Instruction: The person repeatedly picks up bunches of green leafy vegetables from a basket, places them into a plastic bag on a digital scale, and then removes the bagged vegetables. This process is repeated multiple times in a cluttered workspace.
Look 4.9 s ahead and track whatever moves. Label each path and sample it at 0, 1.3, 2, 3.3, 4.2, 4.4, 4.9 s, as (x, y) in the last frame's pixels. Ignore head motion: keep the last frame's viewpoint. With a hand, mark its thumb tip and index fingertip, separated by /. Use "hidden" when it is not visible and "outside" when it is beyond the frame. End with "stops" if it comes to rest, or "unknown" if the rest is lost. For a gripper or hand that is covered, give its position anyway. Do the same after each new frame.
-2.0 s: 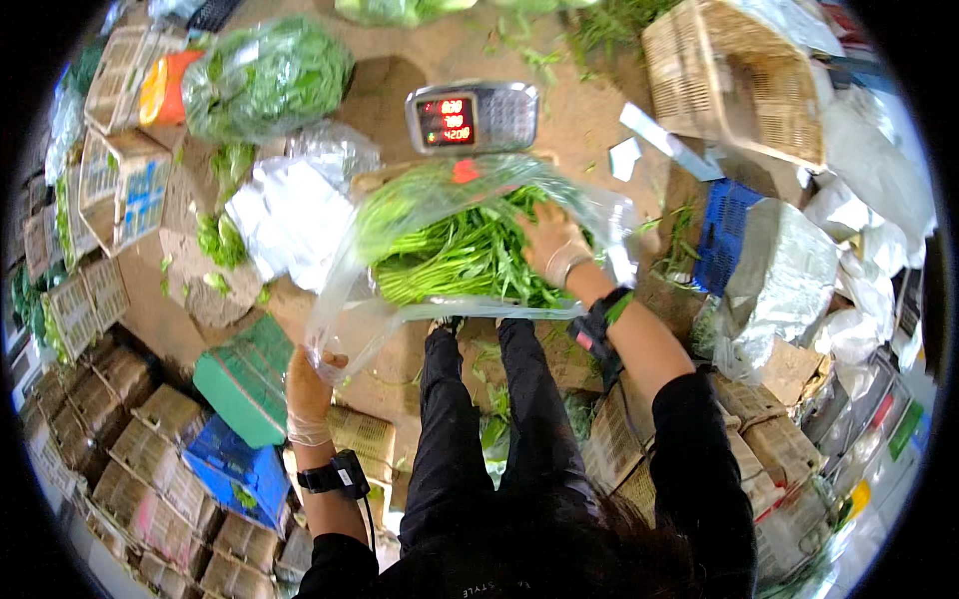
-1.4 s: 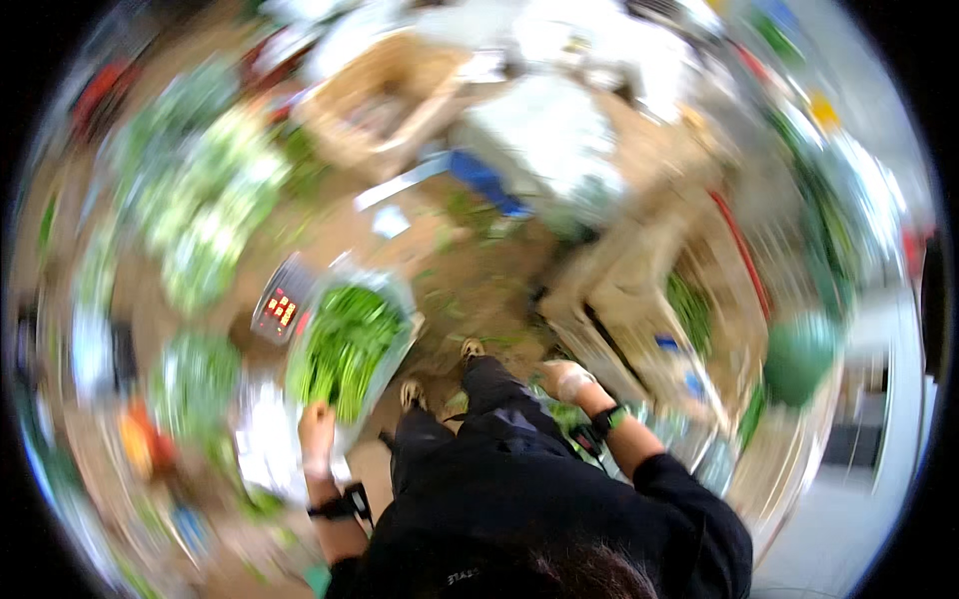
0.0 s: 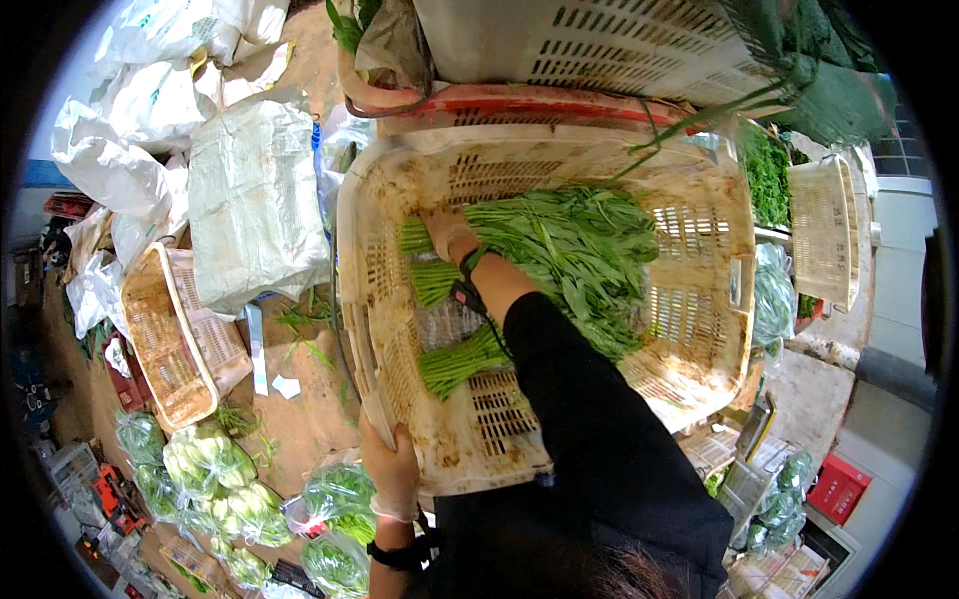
bunch of water spinach: (527, 225) (580, 485) (580, 472) (571, 490) (563, 477) (562, 476) (571, 492)
left hand: (397, 428)/(371, 403) (560, 525)/(560, 489) (531, 504)/(533, 487) (556, 506)/(554, 494) (552, 503)/(550, 490) (549, 502)/(547, 488) (544, 521)/(548, 497)
right hand: (437, 228)/(425, 201) (569, 514)/(562, 485) (612, 481)/(604, 471) (592, 519)/(608, 505) (595, 488)/(599, 481) (601, 487)/(600, 484) (661, 478)/(678, 452)

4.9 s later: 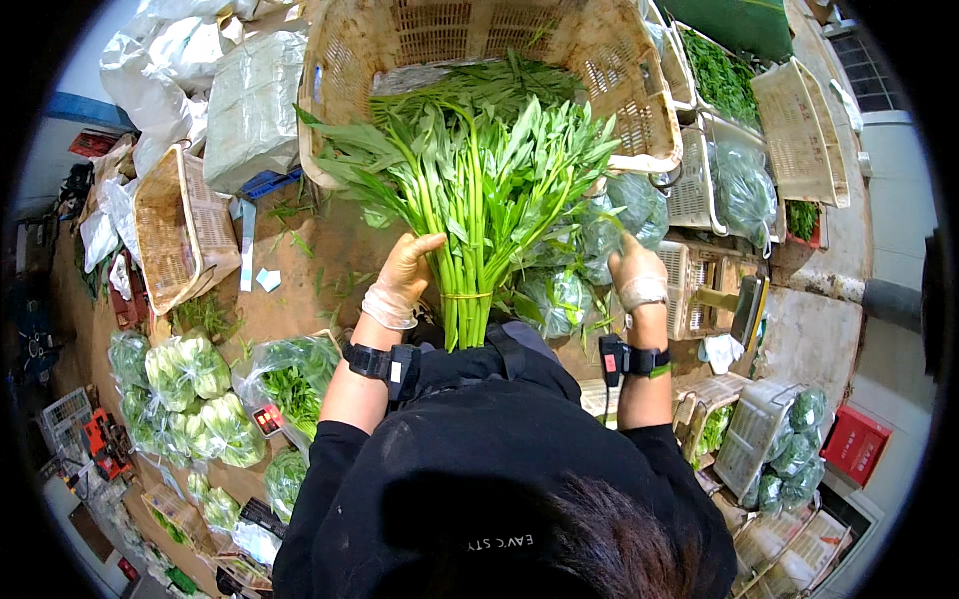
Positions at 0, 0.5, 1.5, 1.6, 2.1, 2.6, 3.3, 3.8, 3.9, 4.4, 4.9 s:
bunch of water spinach: (472, 202) (465, 195) (473, 200) (474, 197) (512, 159) (512, 196) (518, 199) (505, 191) (509, 190) (505, 184) (497, 177)
left hand: (440, 235)/(450, 219) (433, 235)/(440, 212) (444, 245)/(444, 222) (443, 245)/(439, 221) (539, 249)/(494, 194) (410, 253)/(412, 253) (476, 266)/(456, 218) (427, 323)/(411, 287) (447, 246)/(440, 223) (501, 218)/(461, 181) (484, 219)/(436, 187)
right hand: (609, 253)/(627, 229) (541, 210)/(562, 181) (520, 218)/(578, 180) (521, 220)/(581, 186) (563, 204)/(525, 193) (562, 198)/(530, 191) (572, 188)/(536, 179) (557, 201)/(528, 199) (538, 215)/(529, 205) (555, 220)/(572, 220) (636, 105)/(639, 106)

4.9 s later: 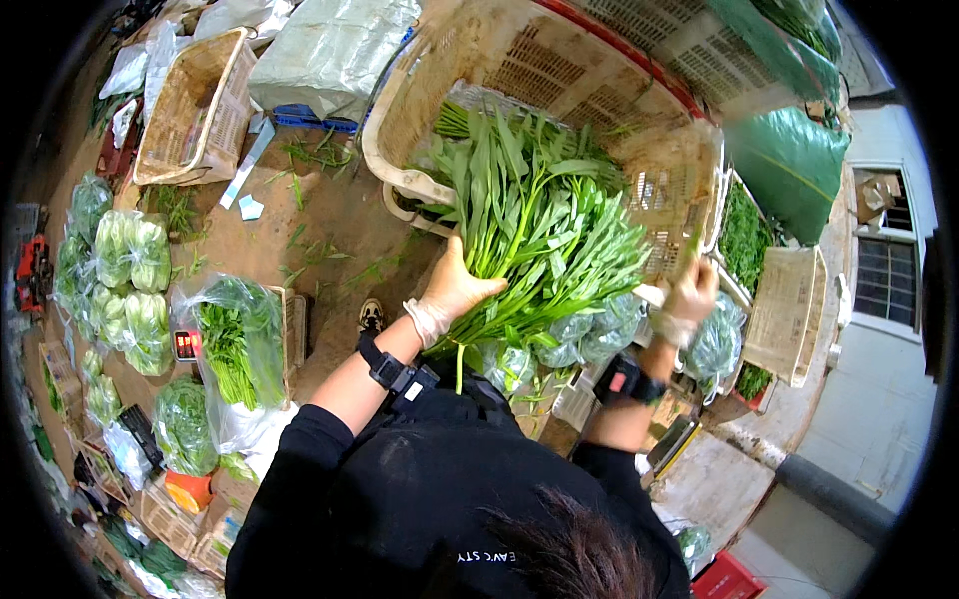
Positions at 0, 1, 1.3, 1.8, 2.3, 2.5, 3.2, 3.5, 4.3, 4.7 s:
bunch of water spinach: (532, 252) (430, 224) (304, 261) (205, 352) (237, 341) (235, 338) (237, 338) (224, 344) (236, 343) (240, 345)
clear plastic bag: (235, 352) (235, 352) (235, 352) (235, 352) (241, 353) (226, 339) (210, 347) (218, 349) (212, 344) (245, 336)
left hand: (503, 283)/(472, 229) (422, 301)/(353, 209) (290, 336)/(228, 278) (228, 396)/(205, 371) (255, 385)/(235, 368) (253, 381)/(236, 360) (243, 361)/(228, 346) (242, 354)/(231, 342) (238, 390)/(221, 400) (277, 387)/(280, 395)
right hand: (683, 255)/(683, 256) (432, 263)/(423, 255) (380, 304)/(385, 290) (283, 332)/(294, 317) (225, 272)/(230, 261) (196, 254)/(199, 240) (188, 289)/(194, 273) (218, 343)/(214, 335) (232, 327)/(222, 316) (239, 357)/(228, 349)

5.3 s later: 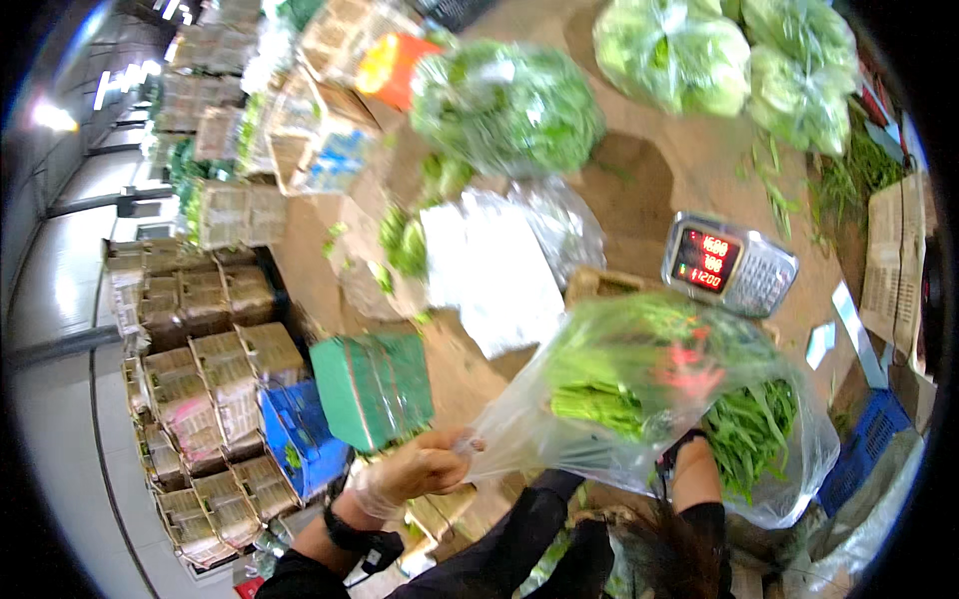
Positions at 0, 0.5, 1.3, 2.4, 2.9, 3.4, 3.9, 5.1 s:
bunch of water spinach: (689, 416) (706, 441) (664, 378) (722, 452) stops
clear plastic bag: (667, 397) (704, 420) (733, 430) (727, 443) stops
left hand: (458, 471)/(481, 449) (677, 479)/(718, 446) (718, 435)/(745, 423) unknown
right hand: (653, 364)/(673, 333) (773, 494)/(820, 500) (781, 529)/(776, 527) outside unknown

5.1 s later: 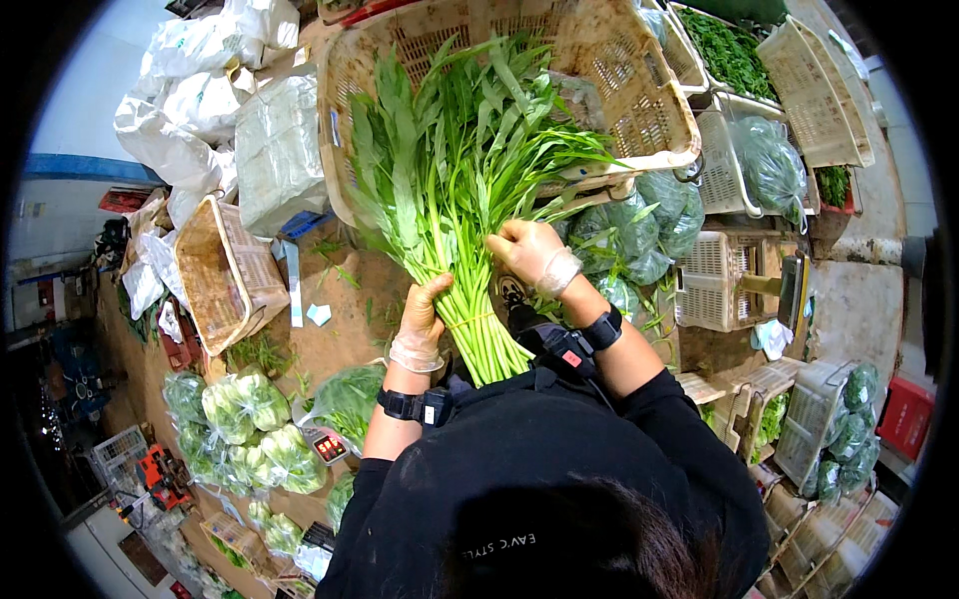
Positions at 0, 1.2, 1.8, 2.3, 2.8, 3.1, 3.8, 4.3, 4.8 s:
bunch of water spinach: (457, 225) (453, 211) (453, 209) (448, 215) (449, 219) (463, 214) (451, 217) (421, 159) (454, 229)
left hand: (448, 274)/(455, 260) (440, 275)/(455, 264) (453, 274)/(463, 263) (450, 274)/(465, 265) (431, 293)/(468, 276) (428, 291)/(464, 271) (431, 288)/(467, 273) (459, 265)/(403, 231) (470, 291)/(483, 269)
right hand: (491, 245)/(508, 250) (492, 301)/(496, 298) (464, 214)/(489, 197) (486, 255)/(484, 248) (541, 308)/(543, 292) (496, 252)/(508, 259) (498, 248)/(504, 241) (531, 257)/(538, 239) (481, 265)/(489, 254)

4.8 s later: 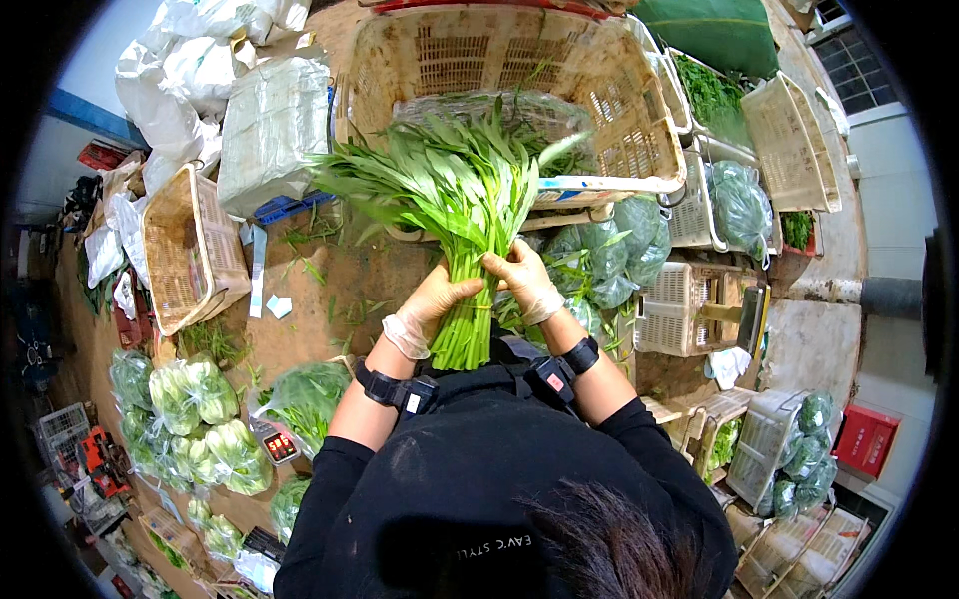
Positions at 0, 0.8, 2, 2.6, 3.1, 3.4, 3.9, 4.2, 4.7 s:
bunch of water spinach: (465, 217) (458, 225) (441, 206) (449, 210) (448, 215) (455, 211) (452, 215) (456, 190) (475, 208)
left hand: (477, 276)/(485, 261) (465, 272)/(459, 253) (466, 245)/(462, 230) (417, 234)/(434, 235) (418, 228)/(438, 224) (468, 247)/(453, 231) (449, 241)/(445, 226) (413, 233)/(416, 226) (454, 239)/(452, 226)
right hand: (486, 255)/(491, 248) (481, 261)/(476, 256) (476, 218)/(523, 184) (506, 216)/(517, 199) (507, 237)/(552, 187) (498, 259)/(506, 253) (492, 241)/(504, 215) (496, 216)/(494, 203) (539, 217)/(532, 202)

